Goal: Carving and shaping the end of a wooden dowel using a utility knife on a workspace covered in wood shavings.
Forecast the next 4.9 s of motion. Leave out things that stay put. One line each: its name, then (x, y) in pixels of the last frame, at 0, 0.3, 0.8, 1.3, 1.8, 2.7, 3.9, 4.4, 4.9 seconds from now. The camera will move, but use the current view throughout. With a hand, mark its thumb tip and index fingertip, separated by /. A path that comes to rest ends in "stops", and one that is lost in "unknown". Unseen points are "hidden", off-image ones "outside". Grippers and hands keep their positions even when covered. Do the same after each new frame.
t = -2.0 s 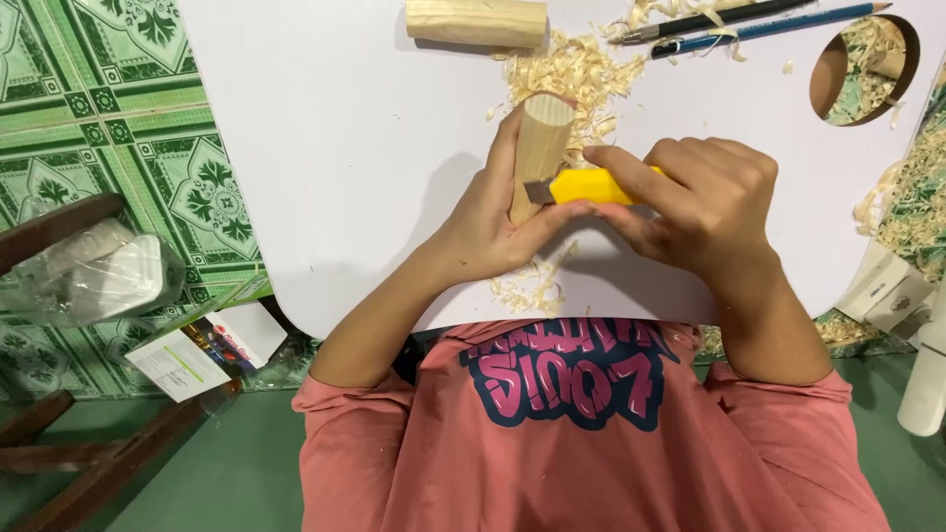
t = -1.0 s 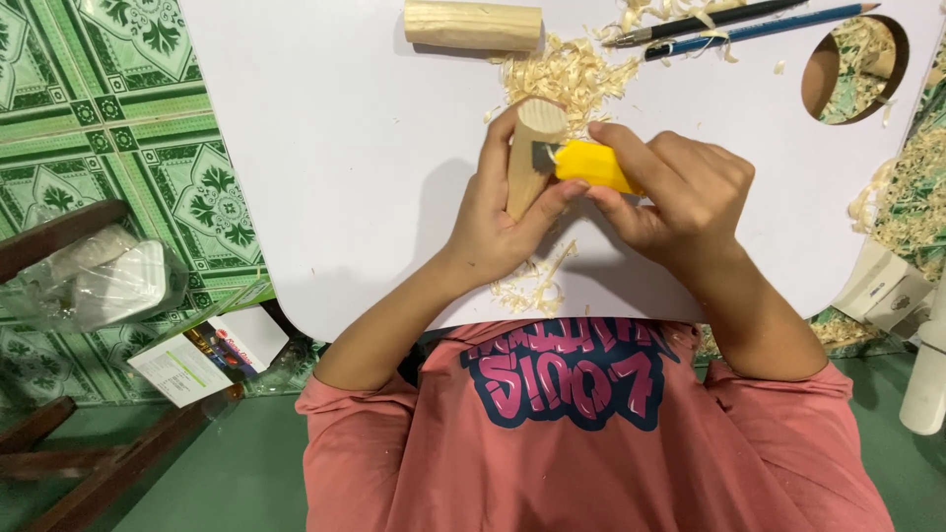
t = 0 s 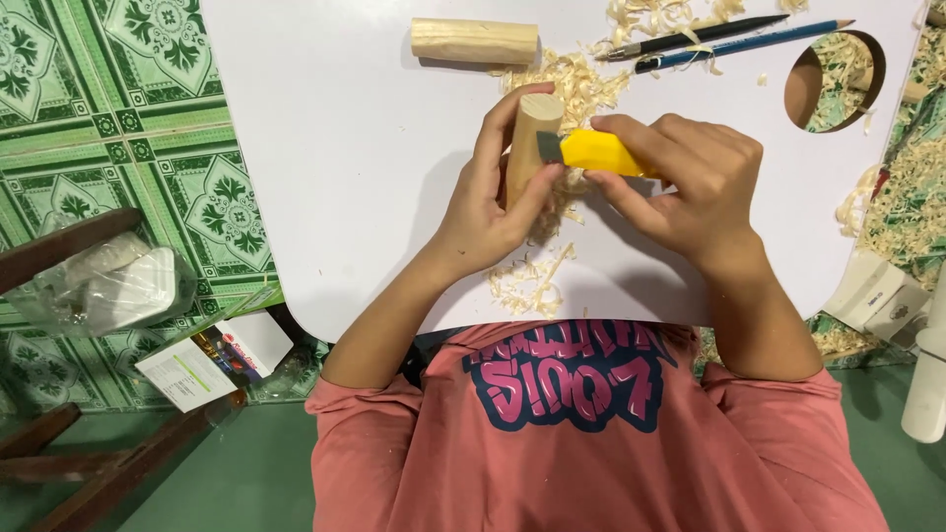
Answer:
yellow utility knife: (609, 152) (602, 158) (612, 141) (599, 161) (617, 142) (604, 167) (607, 173) (619, 166) (603, 189)
left hand: (560, 168)/(544, 90) (574, 186)/(551, 93) (564, 161)/(548, 113) (577, 182)/(548, 118) (571, 175)/(552, 117) (572, 186)/(547, 117) (582, 195)/(564, 128) (560, 187)/(553, 107) (581, 204)/(566, 106)
right hand: (589, 167)/(598, 123) (587, 170)/(596, 126) (592, 161)/(608, 111) (580, 171)/(595, 133) (601, 157)/(616, 113) (589, 184)/(602, 134) (589, 189)/(603, 146) (604, 183)/(609, 144) (583, 201)/(600, 170)

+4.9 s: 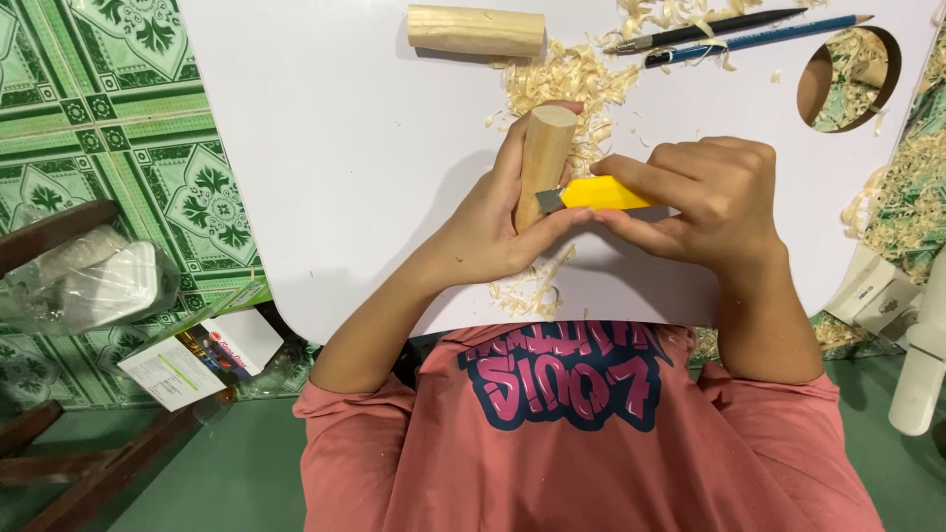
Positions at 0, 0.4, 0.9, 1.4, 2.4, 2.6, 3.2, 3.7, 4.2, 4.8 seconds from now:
tapered wooden dowel: (544, 164) (547, 166) (533, 178) (541, 177) (539, 153) (556, 144) (585, 140) (577, 135) (607, 122) (591, 152)
yellow utility knife: (609, 192) (610, 189) (601, 195) (613, 184) (621, 161) (665, 127) (691, 141) (721, 125) (709, 125) (716, 149)
left hand: (588, 210)/(574, 107) (580, 213)/(561, 118) (581, 214)/(567, 143) (584, 207)/(558, 170) (595, 181)/(576, 121) (627, 196)/(603, 132) (676, 184)/(651, 76) (686, 178)/(664, 57) (694, 172)/(685, 51) (700, 202)/(678, 47)
right hand: (588, 205)/(606, 173) (588, 212)/(604, 161) (574, 212)/(599, 171) (587, 204)/(610, 153) (591, 182)/(608, 126) (620, 156)/(652, 60) (647, 176)/(683, 70) (663, 161)/(712, 47) (659, 152)/(705, 45) (669, 179)/(702, 63)

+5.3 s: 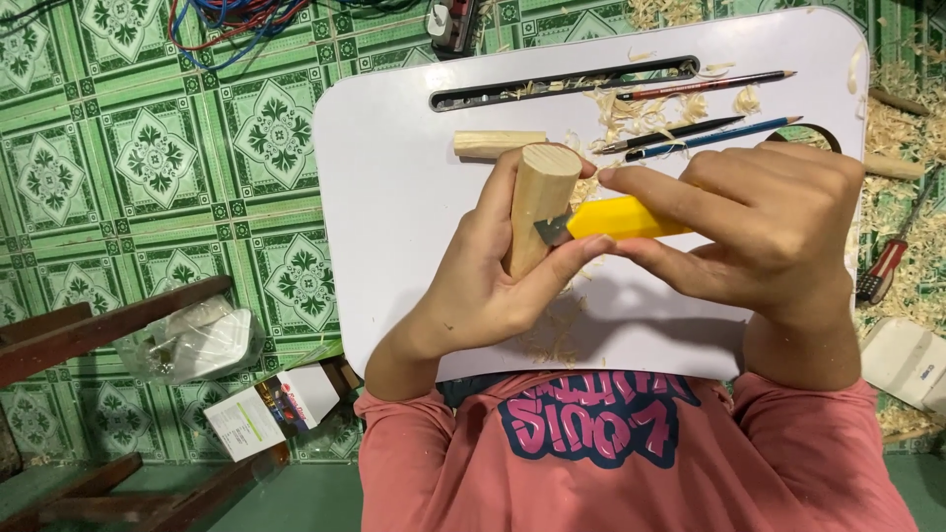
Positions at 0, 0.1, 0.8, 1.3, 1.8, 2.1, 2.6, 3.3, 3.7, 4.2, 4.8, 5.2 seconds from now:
tapered wooden dowel: (541, 207) (539, 205) (513, 222) (558, 204) (538, 179) (547, 182) (554, 199) (563, 192) (580, 195) (562, 173) (530, 194) (518, 167)
yellow utility knife: (630, 217) (630, 214) (640, 226) (660, 203) (670, 215) (630, 254) (639, 267) (635, 255) (663, 223) (636, 243) (631, 265) (654, 229)
left hand: (600, 244)/(583, 171) (597, 238)/(580, 170) (477, 196)/(535, 144) (564, 257)/(565, 130) (587, 292)/(533, 117) (615, 303)/(547, 114) (616, 324)/(555, 120) (609, 288)/(558, 134) (626, 282)/(581, 125) (618, 269)/(558, 109) (616, 305)/(546, 162) (536, 247)/(537, 109)
right hand: (603, 238)/(614, 168) (606, 237)/(618, 165) (611, 247)/(622, 176) (630, 231)/(649, 150) (640, 241)/(657, 158) (602, 276)/(609, 203) (626, 288)/(616, 223) (616, 285)/(620, 220) (637, 251)/(649, 168) (619, 263)/(619, 196) (624, 286)/(609, 211) (635, 252)/(664, 193)

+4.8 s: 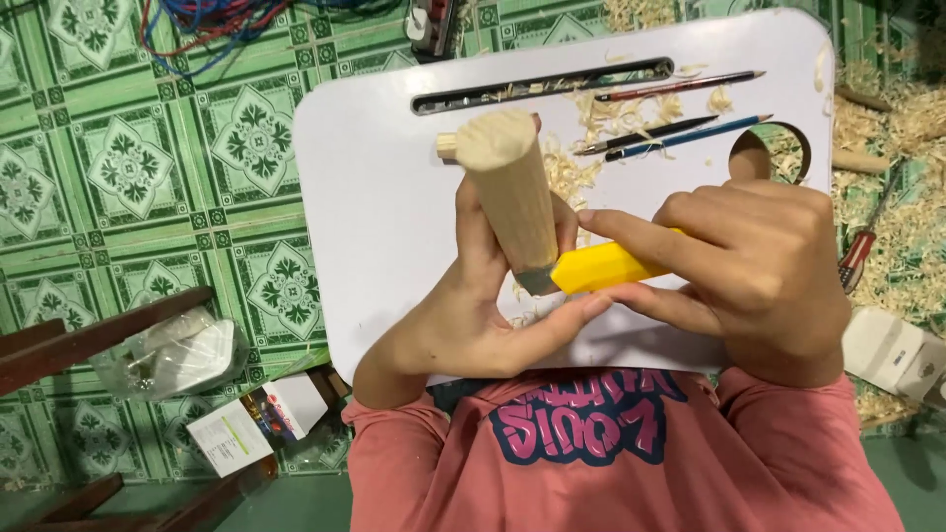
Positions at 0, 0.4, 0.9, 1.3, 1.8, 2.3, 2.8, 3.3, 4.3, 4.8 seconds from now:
tapered wooden dowel: (514, 198) (502, 173) (521, 182) (532, 217) (526, 206) (533, 210) (540, 222) (559, 219) (548, 223) (533, 202)
yellow utility knife: (613, 263) (634, 228) (610, 253) (624, 278) (621, 262) (617, 272) (624, 269) (641, 266) (662, 221) (641, 206)
left hand: (601, 302)/(528, 166) (522, 248)/(518, 117) (492, 214)/(525, 150) (584, 316)/(546, 184) (578, 296)/(522, 173) (587, 302)/(548, 172) (587, 304)/(542, 188) (577, 298)/(547, 177) (612, 292)/(572, 146) (603, 258)/(538, 144)
right hand: (608, 283)/(590, 212) (618, 252)/(641, 194) (605, 274)/(605, 214) (615, 295)/(610, 237) (615, 291)/(605, 214) (608, 291)/(605, 232) (617, 298)/(609, 226) (631, 294)/(627, 225) (639, 245)/(650, 177) (621, 229)/(638, 154)

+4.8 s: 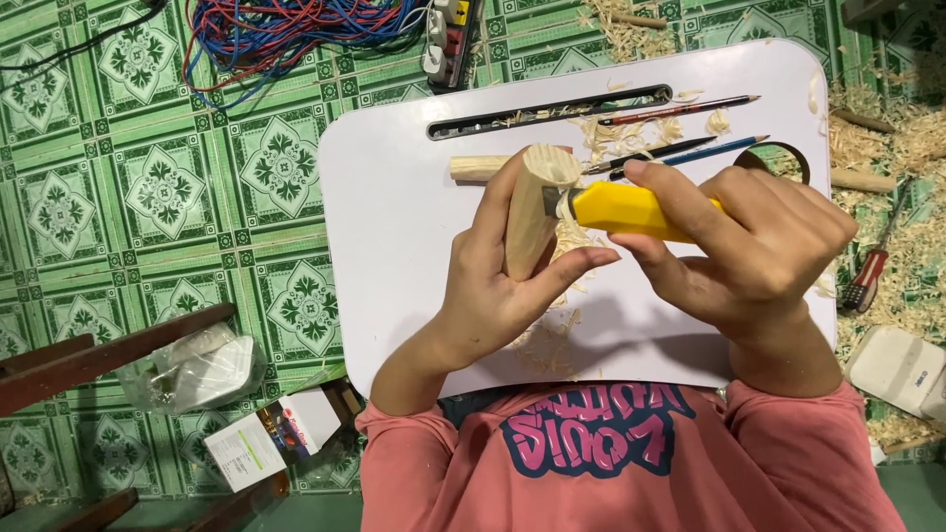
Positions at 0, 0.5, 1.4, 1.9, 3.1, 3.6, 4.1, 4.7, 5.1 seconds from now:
tapered wooden dowel: (537, 208) (538, 222) (550, 218) (550, 219) (551, 237) (556, 229) (537, 236) (534, 241) (523, 241)
yellow utility knife: (639, 211) (661, 247) (655, 232) (638, 250) (665, 200) (646, 242) (647, 243) (632, 235) (652, 248)
left hand: (603, 261)/(541, 155) (610, 313)/(534, 143) (606, 279)/(554, 161) (608, 284)/(560, 163) (615, 291)/(569, 192) (616, 274)/(585, 176) (622, 294)/(572, 172) (594, 261)/(542, 198) (503, 241)/(530, 178)
right hand: (619, 233)/(635, 163) (638, 262)/(652, 205) (639, 257)/(641, 189) (632, 274)/(626, 216) (640, 225)/(664, 149) (641, 266)/(640, 204) (636, 258)/(634, 205) (620, 261)/(632, 189) (630, 261)/(641, 203)

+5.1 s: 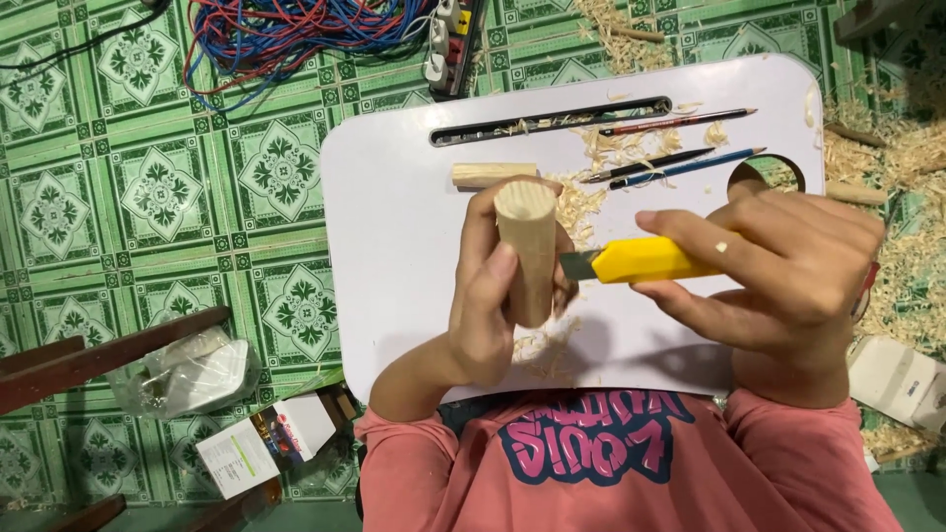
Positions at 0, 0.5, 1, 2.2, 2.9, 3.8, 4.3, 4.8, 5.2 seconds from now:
tapered wooden dowel: (528, 250) (546, 253) (574, 250) (539, 232) (531, 220) (542, 245) (548, 251) (542, 253) (541, 247)
yellow utility knife: (655, 259) (678, 257) (707, 279) (705, 243) (626, 264) (631, 272) (634, 275) (631, 273) (631, 264)
left hand: (509, 249)/(535, 187) (628, 292)/(561, 208) (645, 307)/(587, 210) (521, 203)/(578, 154) (595, 310)/(529, 150) (596, 308)/(544, 184) (593, 313)/(548, 193) (587, 311)/(539, 198) (598, 303)/(551, 191)
right hand: (634, 271)/(644, 214) (649, 273)/(669, 210) (617, 299)/(632, 223) (675, 199)/(688, 209) (617, 291)/(608, 216) (623, 293)/(616, 217) (626, 298)/(617, 222) (625, 299)/(617, 224) (629, 275)/(618, 207)

